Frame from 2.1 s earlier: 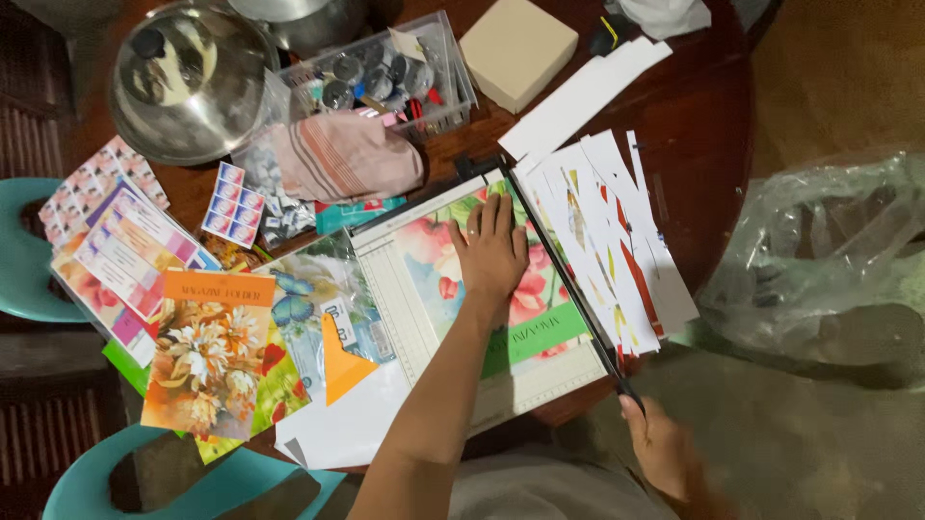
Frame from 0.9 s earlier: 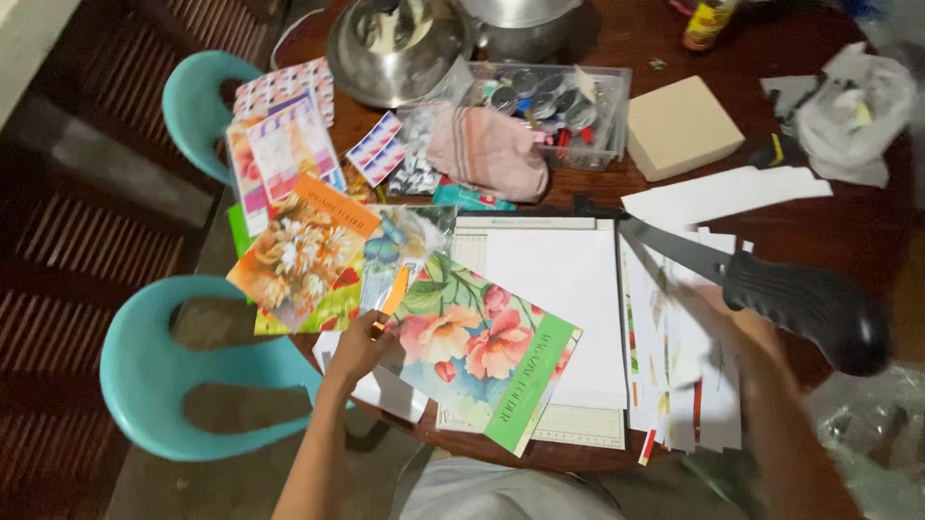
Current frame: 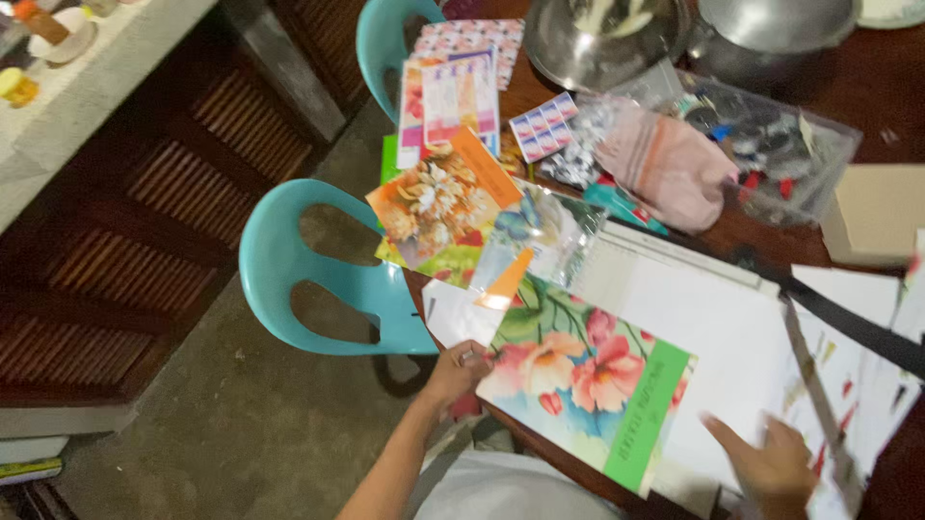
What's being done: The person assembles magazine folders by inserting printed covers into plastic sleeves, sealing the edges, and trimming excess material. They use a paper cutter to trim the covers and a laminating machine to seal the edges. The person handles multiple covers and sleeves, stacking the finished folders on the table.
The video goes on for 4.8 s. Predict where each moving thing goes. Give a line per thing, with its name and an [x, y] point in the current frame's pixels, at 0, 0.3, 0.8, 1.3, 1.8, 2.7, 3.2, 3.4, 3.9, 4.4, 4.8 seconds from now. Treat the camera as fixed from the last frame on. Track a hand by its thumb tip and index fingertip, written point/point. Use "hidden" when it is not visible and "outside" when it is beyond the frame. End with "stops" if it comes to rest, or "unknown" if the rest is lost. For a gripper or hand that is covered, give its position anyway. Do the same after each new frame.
pink floral cover with green band: [585, 376] [558, 342] [602, 333] [626, 303] hidden hidden hidden hidden hidden hidden hidden
white backing sheet: [723, 361] [771, 409] [746, 423] [429, 249] [125, 292] outside outside outside outside stops
left hand: [492, 368]/[491, 362] [470, 352]/[467, 348] [525, 365]/[509, 329] [400, 306]/[407, 297] [178, 379]/[189, 375] outside outside outside outside outside outside
right hand: [701, 426]/[759, 429] [732, 432]/[778, 434] [753, 453]/[768, 435] [532, 300]/[537, 283] [244, 314]/[243, 287] outside outside outside outside outside outside

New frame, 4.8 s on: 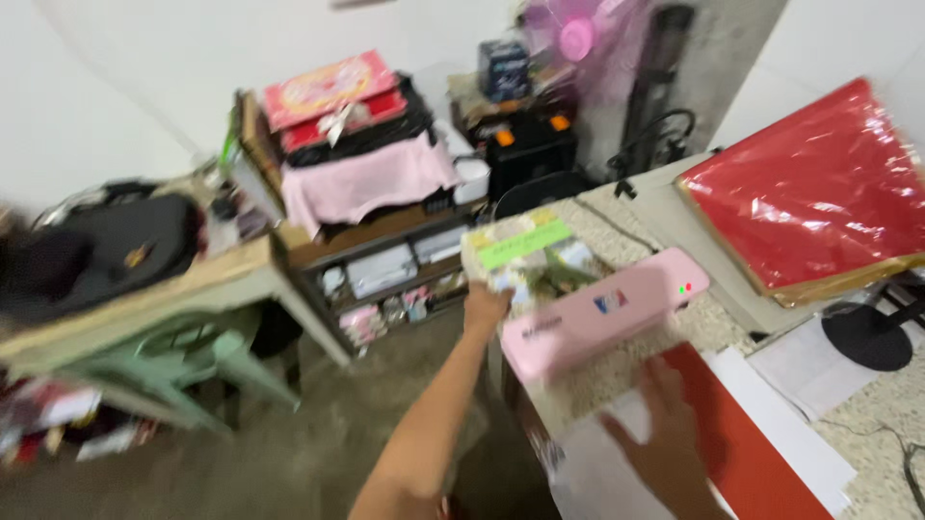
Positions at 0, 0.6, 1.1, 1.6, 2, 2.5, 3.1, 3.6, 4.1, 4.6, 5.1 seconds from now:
red card strip: [741, 441] [718, 425] [755, 468] [732, 461] [680, 448] [677, 433] [752, 413] [706, 445] [675, 437] [673, 423] [680, 417]
red card strip: hidden hidden hidden [663, 365] [729, 408] stops
green cover with illustrated woman: [532, 263] [465, 216] [490, 266] [527, 266] stops
left hand: [512, 290]/[491, 285] [435, 244]/[440, 237] [446, 235]/[458, 225] [576, 310]/[581, 296] [603, 362]/[601, 381] [598, 364]/[601, 370] [600, 400]/[596, 372] [662, 390]/[663, 392] [632, 403]/[633, 399] [618, 390]/[625, 394] [502, 311]/[514, 314]
right hand: [603, 418]/[637, 365] [641, 388]/[669, 361] [727, 476]/[805, 466] [752, 456]/[764, 465] [709, 429]/[700, 453] [700, 407]/[699, 432] [887, 430]/[894, 420] [774, 436]/[790, 408] [753, 486]/[743, 492] [748, 456]/[748, 465] [741, 435]/[746, 444]

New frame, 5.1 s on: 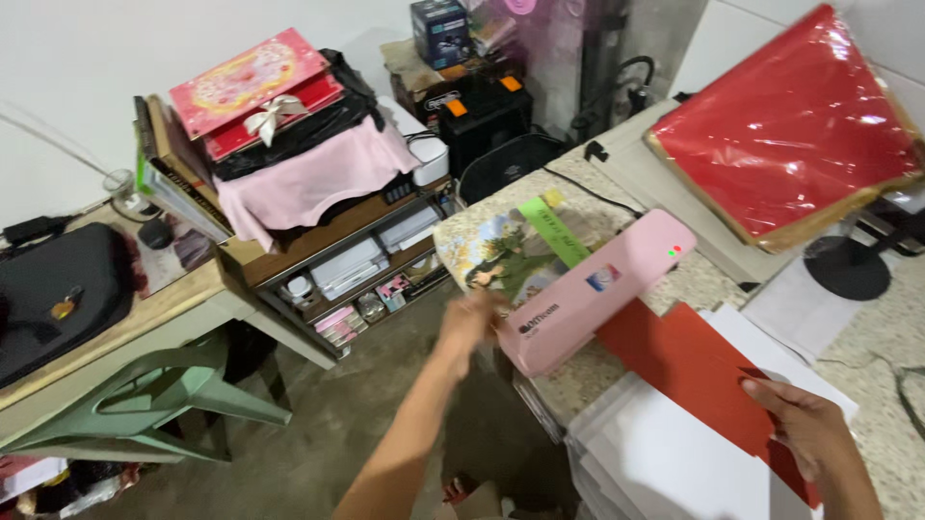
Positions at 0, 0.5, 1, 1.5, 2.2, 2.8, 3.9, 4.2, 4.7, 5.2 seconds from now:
green cover with illustrated woman: [513, 251] [485, 256] [241, 329] [250, 315] [233, 210] [285, 98] hidden hidden hidden hidden
left hand: [493, 305]/[505, 305] [437, 275]/[437, 271] [153, 392]/[160, 381] [153, 379]/[164, 375] [220, 237]/[196, 232] [228, 143]/[220, 130] outside outside outside outside
right hand: [747, 385]/[751, 390] [736, 356]/[784, 349] [367, 298]/[365, 281] [376, 315]/[369, 305] [285, 220]/[284, 222] [325, 145]/[331, 139] outside outside outside outside

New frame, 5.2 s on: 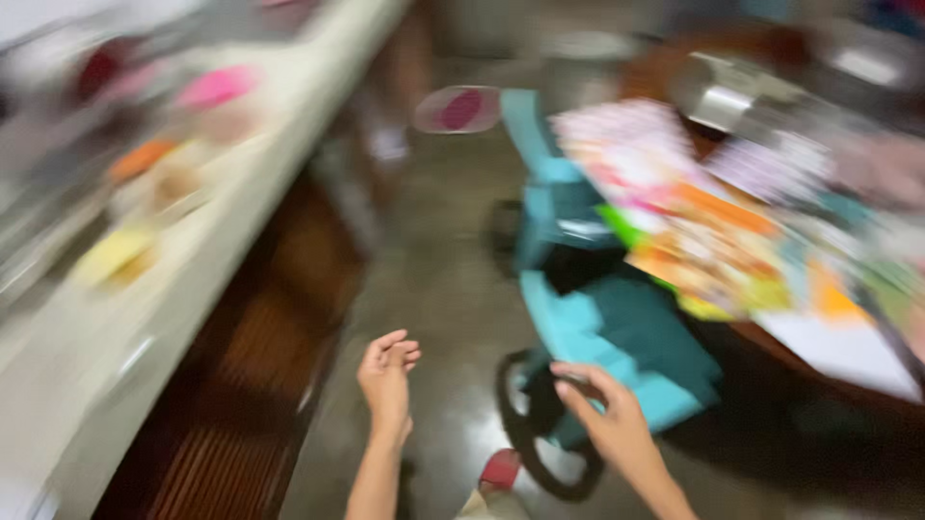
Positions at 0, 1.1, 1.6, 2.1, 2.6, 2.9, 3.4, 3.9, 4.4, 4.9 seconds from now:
pink floral cover with green band: [893, 289] [924, 173] [568, 180] [501, 245] [554, 214] [548, 219] stops
orange floral cover: [701, 246] [701, 246] [701, 246] [660, 158] [673, 162] [671, 186] [667, 197] [796, 113] [847, 222] [867, 194]
left hand: [399, 345]/[403, 334] [787, 254]/[774, 256] [546, 280]/[529, 272] [517, 318]/[507, 320] [578, 260]/[563, 266] [589, 280]/[568, 286] [643, 246]/[601, 217] [722, 157]/[706, 149] [785, 198]/[756, 187] [753, 195]/[740, 170]
right hand: [561, 393]/[555, 374] [856, 371]/[847, 361] [676, 296]/[657, 252] [659, 214]/[643, 214] [683, 235]/[666, 217] [686, 269]/[663, 236] [788, 231]/[790, 213] [923, 183]/[896, 188] [897, 212]/[893, 188] [831, 229]/[832, 192]

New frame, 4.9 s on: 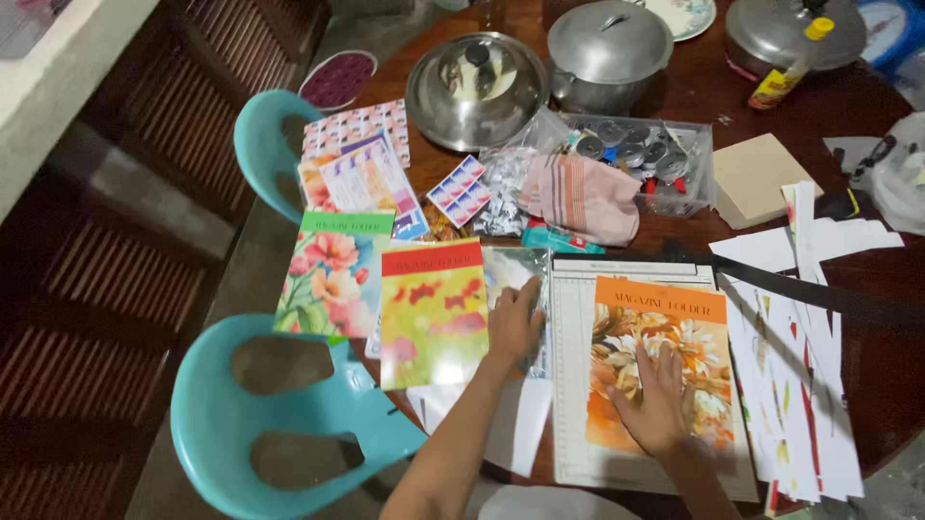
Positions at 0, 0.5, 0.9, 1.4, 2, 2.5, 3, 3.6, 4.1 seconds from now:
A4 plastic film packet with butterfly print: [513, 306] [502, 305] [498, 310] [496, 307] [495, 309] [489, 311] [498, 312] stops
white laminating film sheet: hidden hidden hidden hidden hidden [501, 311] [520, 308] [522, 293] [537, 306]
left hand: [540, 315]/[538, 279] [487, 299]/[492, 273] [464, 300]/[472, 274] [503, 300]/[505, 278] [500, 300]/[503, 282] [500, 298]/[496, 298] [511, 301]/[504, 307] [511, 301]/[508, 305] [517, 304]/[513, 299]
right hand: [610, 390]/[639, 340] [525, 321]/[540, 306] [525, 319]/[550, 308] [531, 293]/[529, 297] [529, 291]/[526, 291] [508, 300]/[519, 299] [524, 303]/[534, 317] [507, 314]/[516, 312] [529, 327]/[530, 330]

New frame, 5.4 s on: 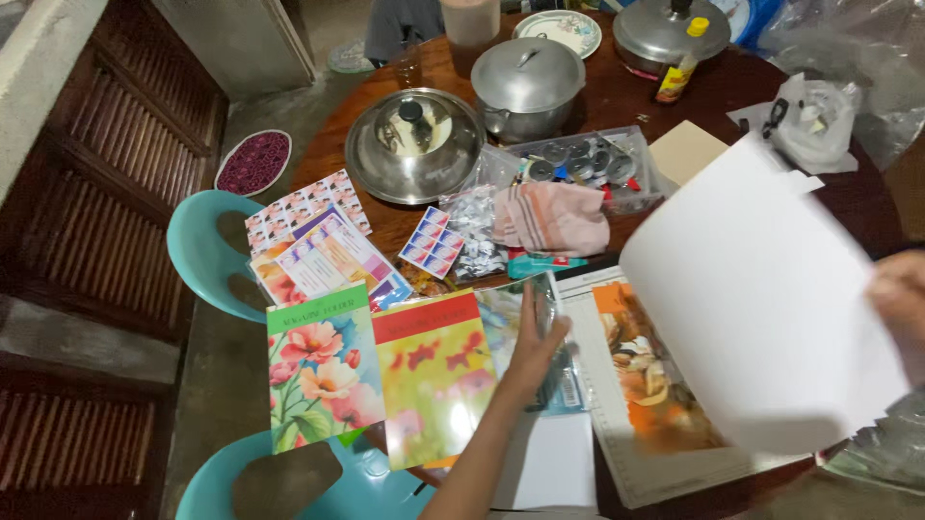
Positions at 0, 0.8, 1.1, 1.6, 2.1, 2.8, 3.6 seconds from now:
A4 plastic film packet with butterfly print: [532, 347] [556, 369] stops
white laminating film sheet: [759, 296] [642, 370] [671, 401] [701, 416] [693, 413] [688, 409] [685, 406]
left hand: [571, 321]/[528, 281] [558, 339]/[537, 328] [684, 312]/[677, 314] [698, 325]/[697, 330] [686, 329]/[689, 332] stops
right hand: [837, 294]/[816, 304] [696, 297]/[688, 278] [696, 326]/[683, 289] [720, 334]/[700, 301] [722, 337]/[695, 303] [718, 334]/[691, 294] [710, 333]/[681, 295]

